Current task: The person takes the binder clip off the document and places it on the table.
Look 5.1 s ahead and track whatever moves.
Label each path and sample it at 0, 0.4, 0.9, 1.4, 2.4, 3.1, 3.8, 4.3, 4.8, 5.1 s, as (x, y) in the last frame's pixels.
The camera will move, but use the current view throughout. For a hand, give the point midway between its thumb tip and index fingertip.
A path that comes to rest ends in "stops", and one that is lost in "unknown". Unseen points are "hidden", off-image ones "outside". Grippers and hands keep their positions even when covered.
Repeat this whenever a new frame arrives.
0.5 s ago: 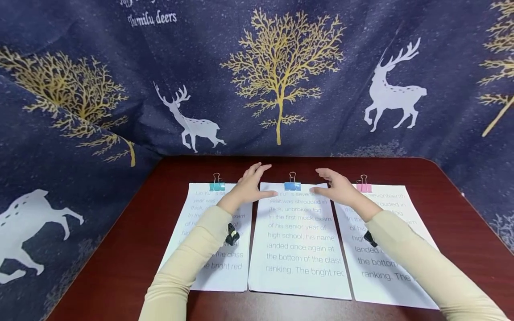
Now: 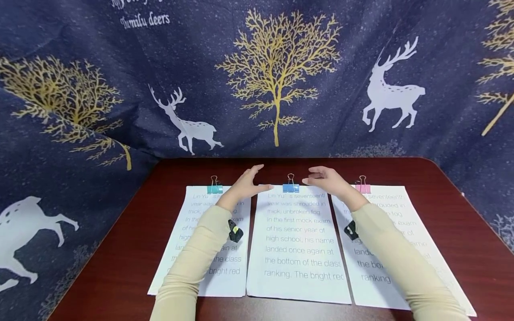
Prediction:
left hand: (267, 176) (264, 176) (266, 179) (262, 184) stops
right hand: (307, 175) (301, 173) (297, 175) (297, 176) (296, 175) (292, 176) (291, 178) (291, 175) (291, 169) (289, 167)

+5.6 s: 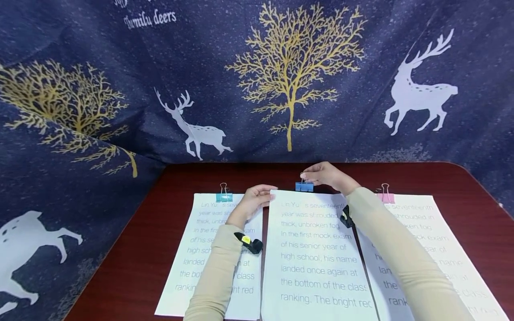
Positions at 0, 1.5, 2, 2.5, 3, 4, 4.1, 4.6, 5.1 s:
left hand: (275, 193) (274, 190) (272, 184) (264, 175) (240, 164) (218, 177) (218, 179) (217, 185) (217, 186)
right hand: (302, 175) (305, 174) (305, 175) (306, 164) (290, 162) (263, 188) (261, 190) (260, 192) (259, 202)

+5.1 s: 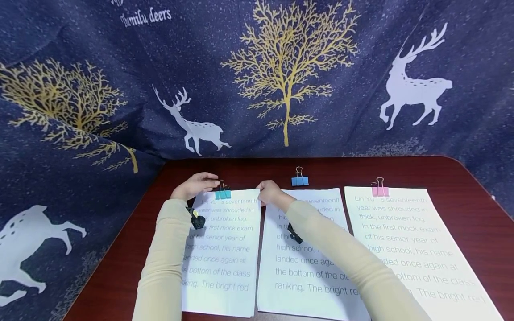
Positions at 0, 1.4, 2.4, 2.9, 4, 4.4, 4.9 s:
teal binder clip: (223, 194) (223, 196) (222, 192) (223, 186) (231, 187) stops
left hand: (216, 181) (222, 185) (223, 180) (222, 175) (228, 174) (228, 173) (220, 162)

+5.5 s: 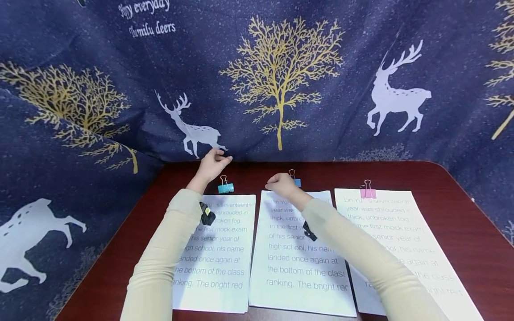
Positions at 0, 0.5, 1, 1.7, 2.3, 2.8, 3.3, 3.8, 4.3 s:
left hand: (226, 154) (251, 145) (285, 156) (319, 180) (333, 193) (334, 196) (335, 193) (339, 197) (340, 202)
right hand: (266, 185) (297, 167) (324, 159) (356, 166) (364, 176) (364, 182) stops

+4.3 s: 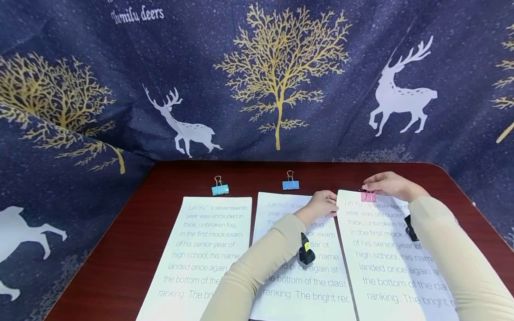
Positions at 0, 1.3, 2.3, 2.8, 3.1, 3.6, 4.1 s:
pink binder clip: (369, 196) (372, 193) (369, 184) (366, 182) (362, 185) stops
right hand: (364, 186) (367, 183) (369, 173) (365, 172) (359, 174) stops

